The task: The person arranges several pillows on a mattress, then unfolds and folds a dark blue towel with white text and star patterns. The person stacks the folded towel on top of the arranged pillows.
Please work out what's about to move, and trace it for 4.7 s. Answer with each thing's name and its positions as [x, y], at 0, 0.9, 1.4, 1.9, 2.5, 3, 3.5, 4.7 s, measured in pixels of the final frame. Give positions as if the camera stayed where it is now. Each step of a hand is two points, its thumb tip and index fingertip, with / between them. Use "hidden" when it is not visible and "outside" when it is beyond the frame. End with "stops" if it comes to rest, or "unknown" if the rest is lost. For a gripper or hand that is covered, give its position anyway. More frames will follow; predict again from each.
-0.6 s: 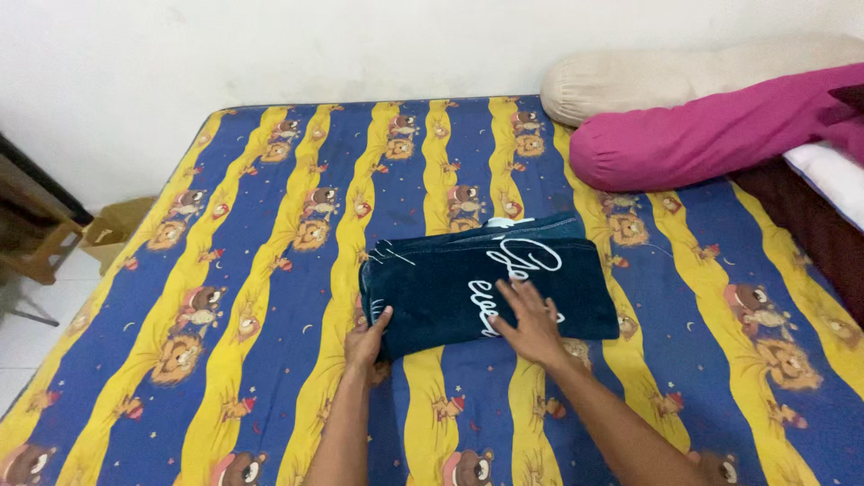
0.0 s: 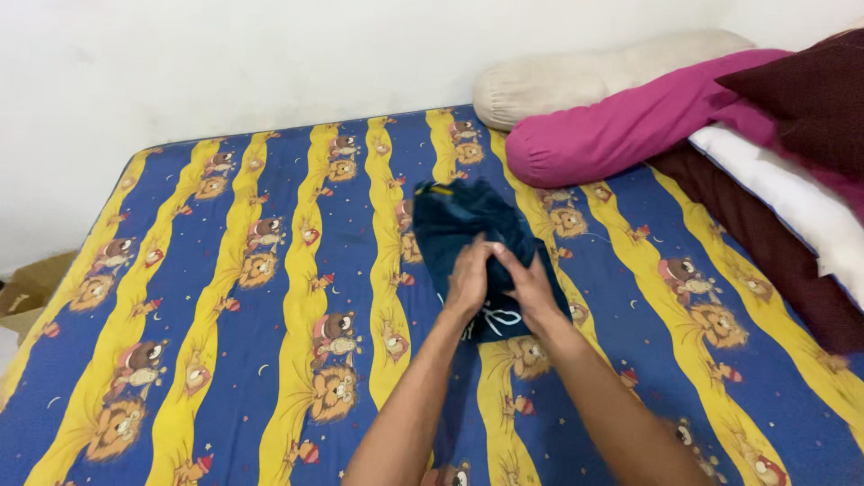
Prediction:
dark blue towel with white text: [479, 250] [505, 288] [488, 308] [504, 298] [514, 338] [616, 295] outside outside
left hand: [488, 244]/[491, 235] [490, 301]/[456, 300] [457, 308]/[450, 314] [462, 308]/[459, 313] [486, 353]/[480, 351] [550, 273]/[551, 270] outside [487, 354]/[464, 323]
right hand: [503, 260]/[509, 245] [520, 304]/[553, 279] [512, 317]/[523, 315] [533, 305]/[540, 313] [570, 377]/[598, 375] [683, 309]/[710, 298] outside [588, 362]/[617, 326]

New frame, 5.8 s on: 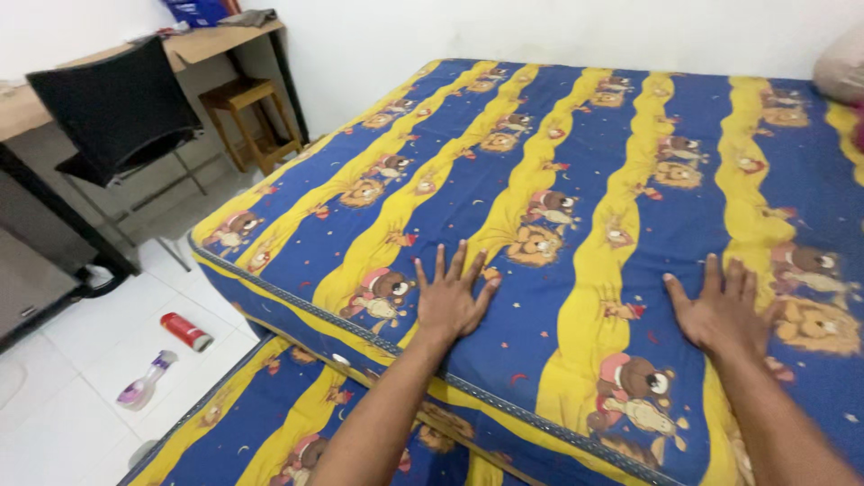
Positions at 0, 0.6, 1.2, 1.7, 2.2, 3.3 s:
left hand: [502, 284]/[484, 247] [355, 205]/[331, 185] [325, 188]/[306, 176] [333, 198]/[305, 184] [332, 192]/[302, 184] [321, 202]/[327, 186]
right hand: [671, 282]/[720, 256] [494, 216]/[533, 199] [415, 187]/[438, 165] [423, 181]/[444, 158] [432, 172]/[451, 153] [386, 273]/[416, 278]

